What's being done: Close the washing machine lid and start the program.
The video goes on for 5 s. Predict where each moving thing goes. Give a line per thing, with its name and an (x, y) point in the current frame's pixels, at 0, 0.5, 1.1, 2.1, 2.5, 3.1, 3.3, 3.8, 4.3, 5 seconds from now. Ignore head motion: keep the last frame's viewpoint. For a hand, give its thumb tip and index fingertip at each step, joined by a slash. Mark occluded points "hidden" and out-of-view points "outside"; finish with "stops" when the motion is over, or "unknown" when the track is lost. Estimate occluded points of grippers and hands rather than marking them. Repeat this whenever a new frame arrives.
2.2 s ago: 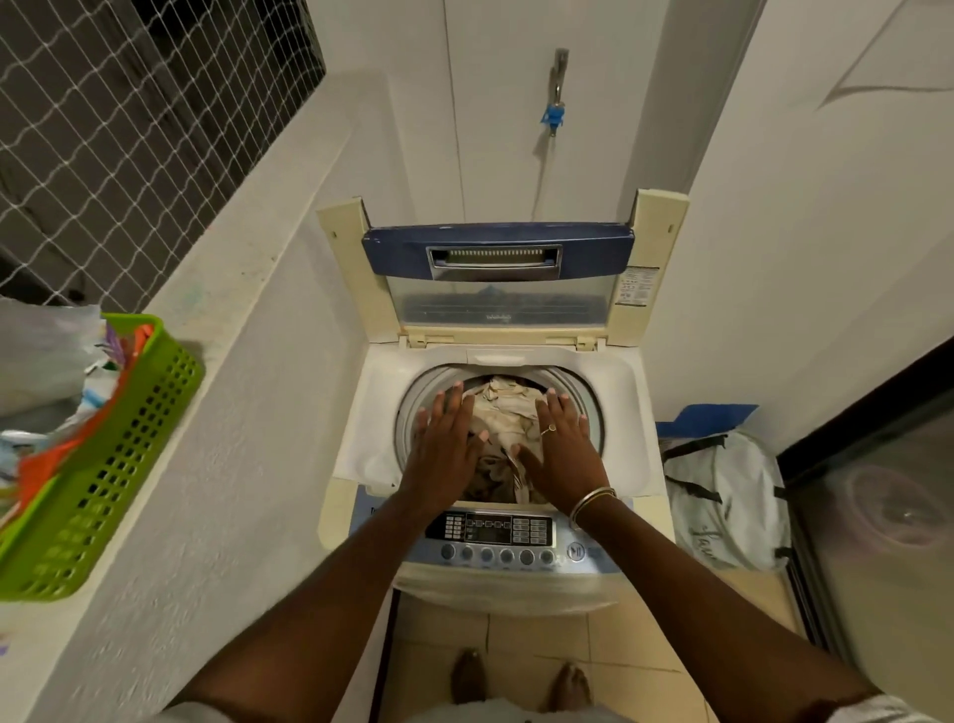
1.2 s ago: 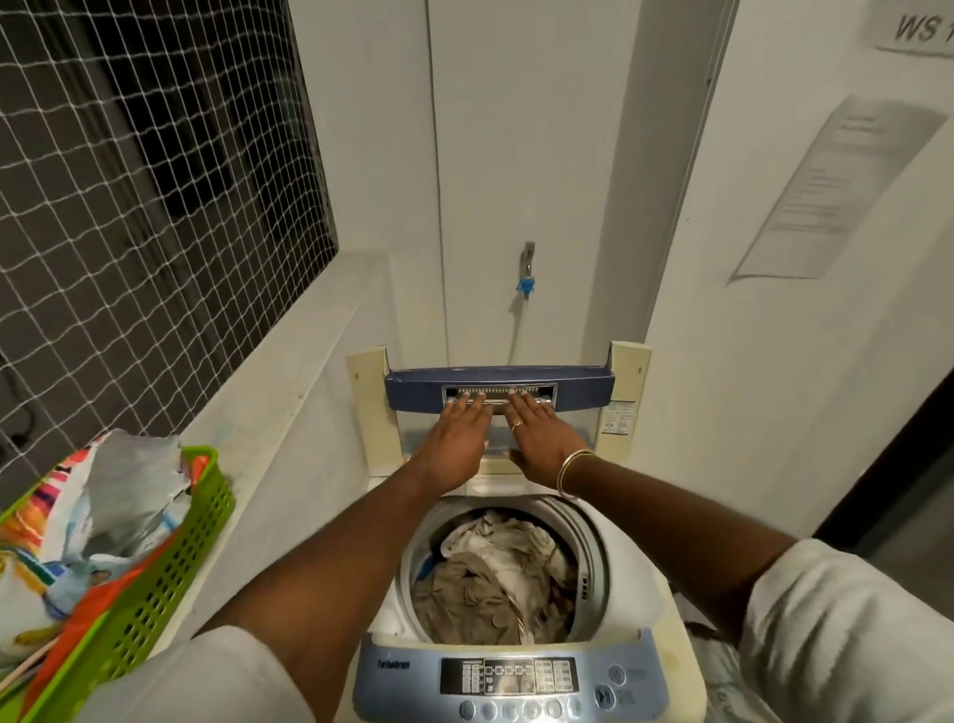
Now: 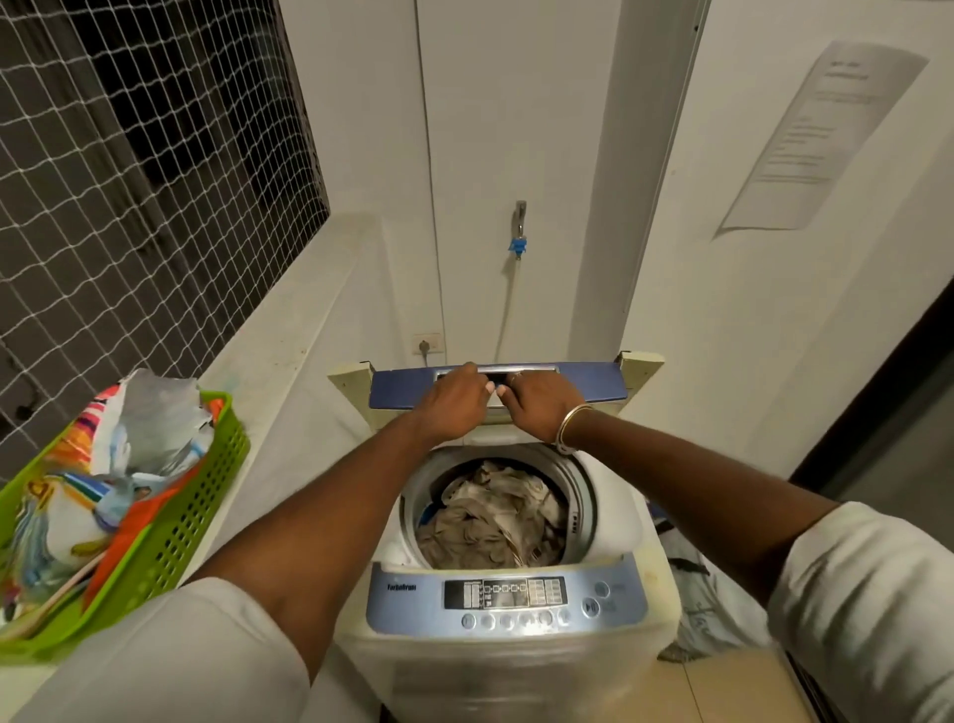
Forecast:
blue and cream washing machine lid with window: (496, 397) (494, 455) (497, 471) stops
left hand: (488, 386)/(477, 397) (483, 515)/(475, 536) (456, 571)/(473, 570) (462, 616)/(482, 550) (459, 611)/(481, 551) (463, 617)/(482, 561) (465, 615)/(484, 564) (495, 691)/(482, 621) (503, 717)/(478, 630) (493, 717)/(469, 634)
right hand: (501, 386)/(516, 402) (510, 512)/(523, 525) (531, 559)/(524, 559) (547, 615)/(532, 551) (549, 605)/(533, 551) (540, 609)/(532, 559) (542, 607)/(534, 570) (554, 670)/(565, 613) (573, 655)/(592, 601) (578, 645)/(587, 603)

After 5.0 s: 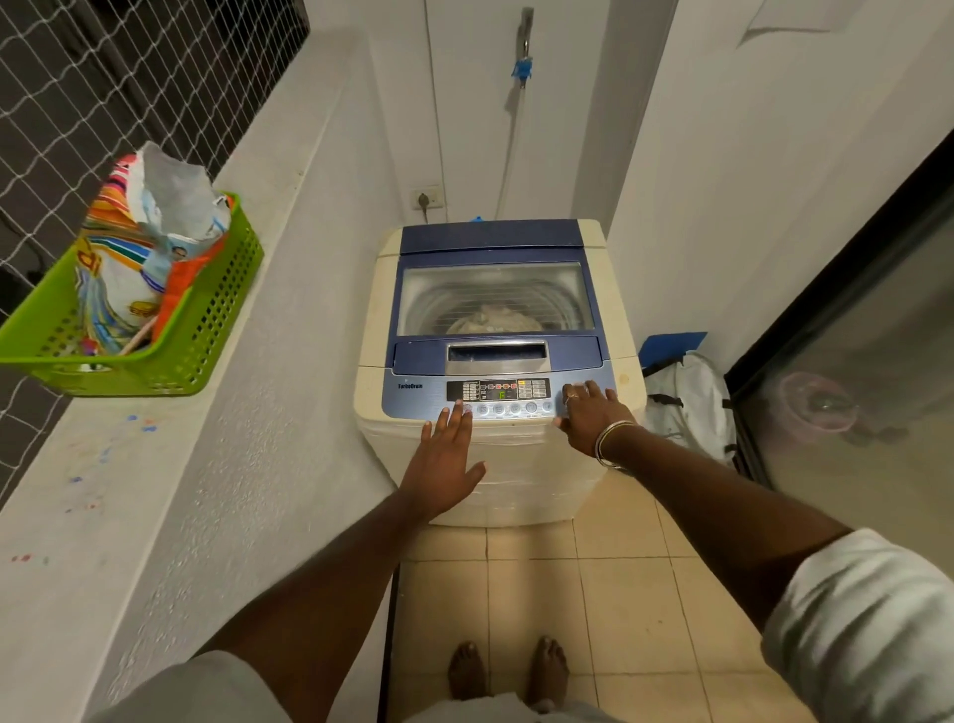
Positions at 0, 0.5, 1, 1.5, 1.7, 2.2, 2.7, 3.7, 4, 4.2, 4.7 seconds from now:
left hand: (485, 462)/(467, 410) (484, 456)/(469, 410) (483, 464)/(468, 418) (483, 464)/(469, 418) (481, 465)/(467, 418) (478, 466)/(463, 420) (466, 466)/(450, 421) (455, 462)/(445, 419) (458, 460)/(446, 418) (458, 467)/(448, 424) (468, 454)/(457, 410)
right hand: (556, 419)/(566, 393) (518, 446)/(536, 405) (505, 456)/(525, 410) (505, 462)/(523, 415) (500, 463)/(518, 416) (492, 465)/(511, 418) (477, 470)/(493, 419) (478, 458)/(478, 417) (480, 463)/(476, 419) (480, 464)/(476, 419) (496, 449)/(502, 401)

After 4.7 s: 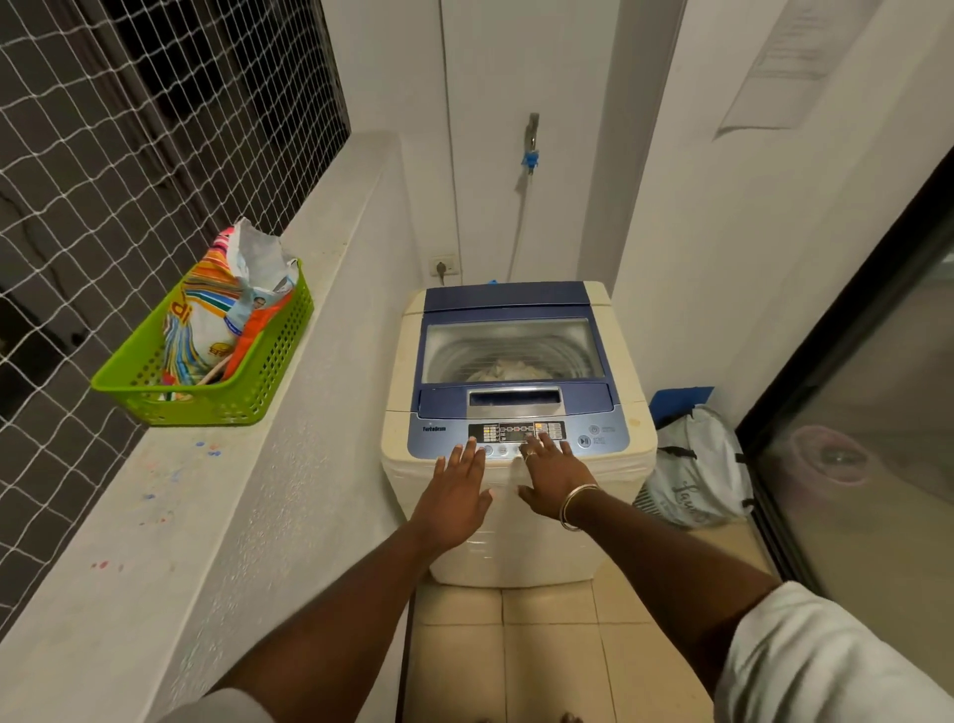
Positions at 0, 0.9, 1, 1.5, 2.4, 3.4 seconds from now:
left hand: (492, 487)/(481, 446) (506, 478)/(493, 437) (507, 477)/(493, 437) (506, 474)/(493, 435) (517, 486)/(506, 446) (529, 489)/(518, 449)
right hand: (517, 484)/(522, 439) (520, 482)/(535, 435) (520, 484)/(535, 437) (521, 482)/(535, 436) (528, 499)/(542, 456) (560, 484)/(579, 445)

